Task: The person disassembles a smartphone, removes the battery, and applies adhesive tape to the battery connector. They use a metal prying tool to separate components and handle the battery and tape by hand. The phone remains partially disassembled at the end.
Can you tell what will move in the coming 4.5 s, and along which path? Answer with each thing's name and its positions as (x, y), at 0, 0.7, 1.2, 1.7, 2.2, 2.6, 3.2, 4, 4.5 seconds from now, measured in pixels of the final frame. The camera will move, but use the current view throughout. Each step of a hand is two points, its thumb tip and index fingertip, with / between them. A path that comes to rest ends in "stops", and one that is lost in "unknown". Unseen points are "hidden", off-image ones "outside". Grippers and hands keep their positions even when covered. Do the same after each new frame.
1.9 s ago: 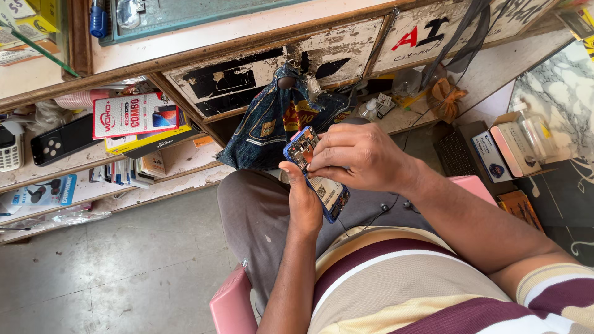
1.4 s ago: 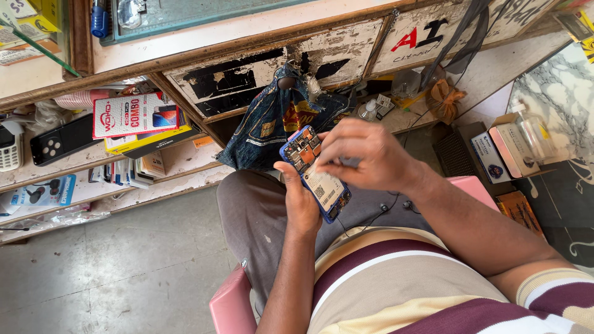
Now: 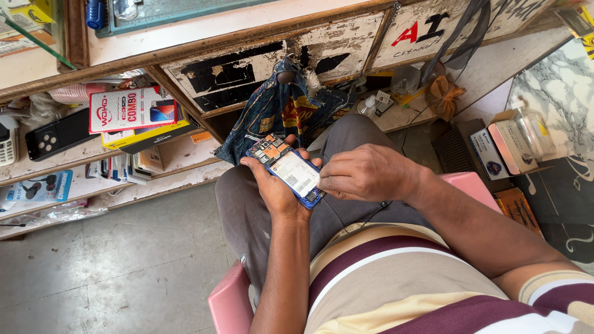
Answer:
opened blue smartphone: (289, 171) (290, 165) (300, 158) (307, 161) (317, 171) stops
phone circuit board: (269, 150) (270, 143) (283, 134) (295, 142) (306, 144) (307, 142) (316, 143) hidden hidden
left hand: (240, 159)/(289, 137) (241, 154)/(292, 127) (256, 150)/(287, 128) (326, 154)/(279, 127) (334, 164)/(293, 127) (334, 165)/(296, 121) (348, 170)/(300, 119) (334, 174)/(306, 118) (327, 170)/(304, 121)
right hand: (327, 195)/(324, 184) (334, 179)/(327, 172) (329, 170)/(317, 160) (331, 178)/(317, 157) (337, 189)/(316, 158) (338, 191)/(317, 156) (342, 195)/(321, 158) (333, 200)/(317, 149) (332, 198)/(320, 150)

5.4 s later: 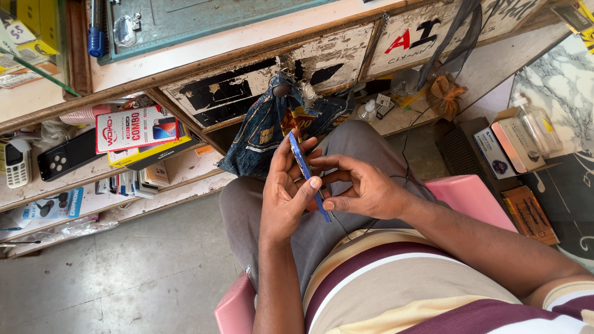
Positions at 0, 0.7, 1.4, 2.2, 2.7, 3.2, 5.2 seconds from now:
opened blue smartphone: (309, 177) (313, 169) (305, 192) (317, 218) (317, 221) (317, 222) (312, 226)
phone circuit board: hidden (303, 146) (293, 169) (305, 200) (306, 204) (314, 214) (309, 218)
left hand: (318, 180)/(293, 133) (310, 165)/(281, 143) (253, 174)/(302, 141) (274, 205)/(318, 182) (272, 204)/(320, 174) (272, 207)/(322, 173) (272, 231)/(311, 170)
right hand: (325, 206)/(311, 163) (342, 175)/(320, 173) (344, 179)/(347, 171) (321, 208)/(310, 177) (327, 197)/(319, 185) (340, 209)/(336, 198) unknown

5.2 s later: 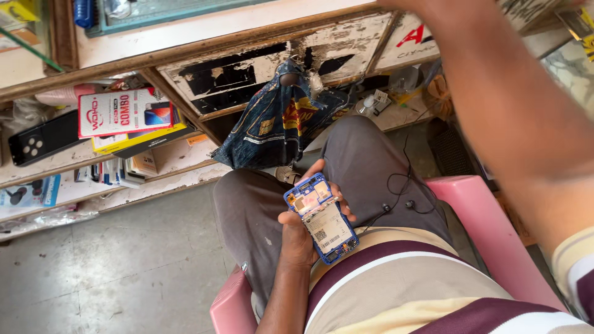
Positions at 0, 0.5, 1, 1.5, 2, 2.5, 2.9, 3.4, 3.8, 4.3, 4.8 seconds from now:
opened blue smartphone: (321, 218) (321, 217) (325, 222) (332, 224) (335, 226) (336, 226) (337, 225) (340, 225) (338, 226) stops
perforated metal tweezers: hidden hidden hidden (365, 175) (359, 172) (354, 167) (353, 158) (346, 153) (345, 154) (346, 154) (379, 125)
phone circuit board: (318, 210) (318, 208) (323, 213) (329, 213) (335, 212) (337, 213) (340, 214) (343, 215) (341, 214) (338, 213) (333, 213)
left hand: (281, 221)/(320, 162) (273, 221)/(322, 157) (278, 220)/(330, 158) (285, 214)/(333, 163) (293, 218)/(337, 168) (297, 215)/(357, 199) (300, 219)/(355, 193) (303, 219)/(357, 195) (308, 212)/(356, 192) (297, 219)/(354, 195) (293, 214)/(331, 158)

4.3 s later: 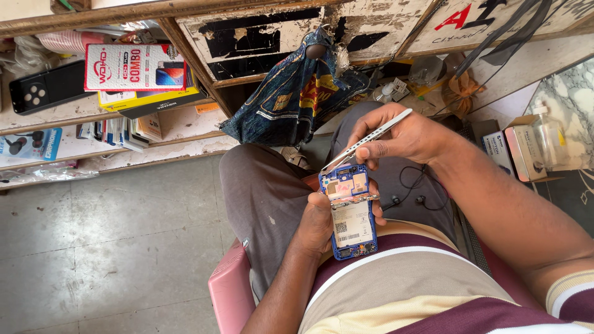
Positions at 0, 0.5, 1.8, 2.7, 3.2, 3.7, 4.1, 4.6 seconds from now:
opened blue smartphone: (348, 212) (346, 212) (340, 204) (340, 204) (342, 205) (342, 203) (341, 198) (341, 184)
perforated metal tweezers: (367, 140) (408, 111) (374, 181) (397, 163) (396, 159) (386, 165) (383, 162) (383, 161)
phone circuit board: (352, 200) (347, 199) (341, 188) (336, 176) (339, 173) (339, 167) (340, 162) (345, 157)
left hand: (310, 200)/(369, 183) (307, 196)/(349, 144) (294, 178)/(344, 151) (297, 174)/(344, 153) (330, 174)/(348, 153) (330, 173)/(340, 156) (338, 164)/(318, 139) (370, 176)/(320, 149)
right hand: (362, 156)/(352, 152) (404, 113)/(387, 121) (359, 195)/(355, 180) (363, 181)/(358, 173) (362, 174)/(357, 167) (356, 187)/(352, 163) (352, 182)/(347, 167) (352, 180)/(355, 164)

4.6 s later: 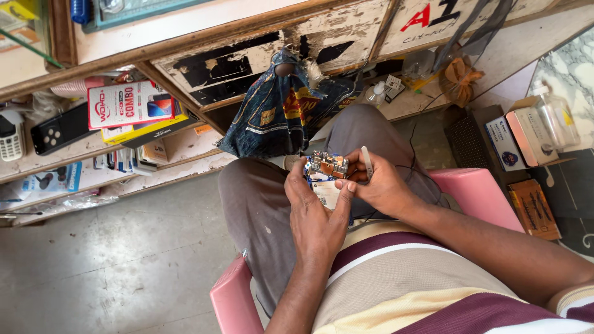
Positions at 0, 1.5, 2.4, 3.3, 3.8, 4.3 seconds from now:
perforated metal tweezers: (368, 163) (362, 177) (363, 180) stops
phone circuit board: (328, 165) (326, 162) (326, 169) (329, 172) (324, 177) (323, 180)
left hand: (350, 183)/(301, 161) (340, 177)/(320, 159) (341, 182)/(315, 161) (350, 198)/(309, 156) (352, 203)/(310, 162) (351, 205)/(306, 164)
right hand: (339, 186)/(341, 169) (346, 209)/(332, 177) (350, 210)/(329, 175) (352, 218)/(330, 170) (351, 222)/(333, 166) (355, 221)/(336, 166)

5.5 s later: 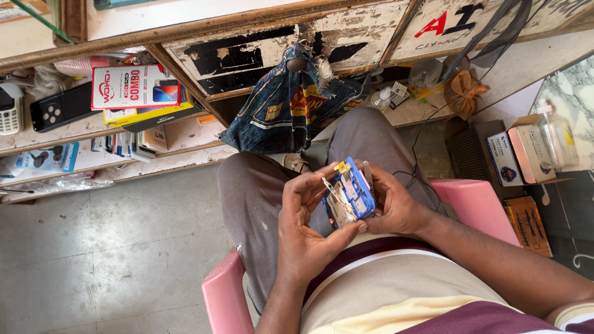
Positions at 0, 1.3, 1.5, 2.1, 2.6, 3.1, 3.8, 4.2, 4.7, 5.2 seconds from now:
opened blue smartphone: (352, 194) (350, 196) (345, 194) (343, 193) (338, 194) (339, 196) (341, 195) (340, 195) (344, 202) (343, 199)
perforated metal tweezers: (368, 179) (370, 183) (370, 182) (368, 184) (366, 183) (368, 181) (370, 183) (376, 188) (382, 190) (384, 191)
phone circuit board: (337, 197) (323, 197) (319, 194) (322, 193) (318, 191) (315, 192) (320, 199) (315, 205) (322, 210) (321, 209)
left hand: (365, 225)/(321, 176) (358, 230)/(312, 177) (350, 223)/(307, 174) (352, 221)/(308, 174) (346, 217)/(303, 172) (345, 220)/(303, 172) (350, 224)/(307, 175) (348, 229)/(305, 178) (354, 235)/(311, 183) (355, 233)/(308, 180)
right hand: (363, 227)/(350, 165) (368, 235)/(345, 171) (364, 236)/(341, 174) (354, 235)/(338, 173) (356, 231)/(337, 173) (362, 232)/(338, 172) (352, 236)/(339, 173) (352, 233)/(342, 173) (355, 239)/(346, 176) (357, 241)/(347, 178)

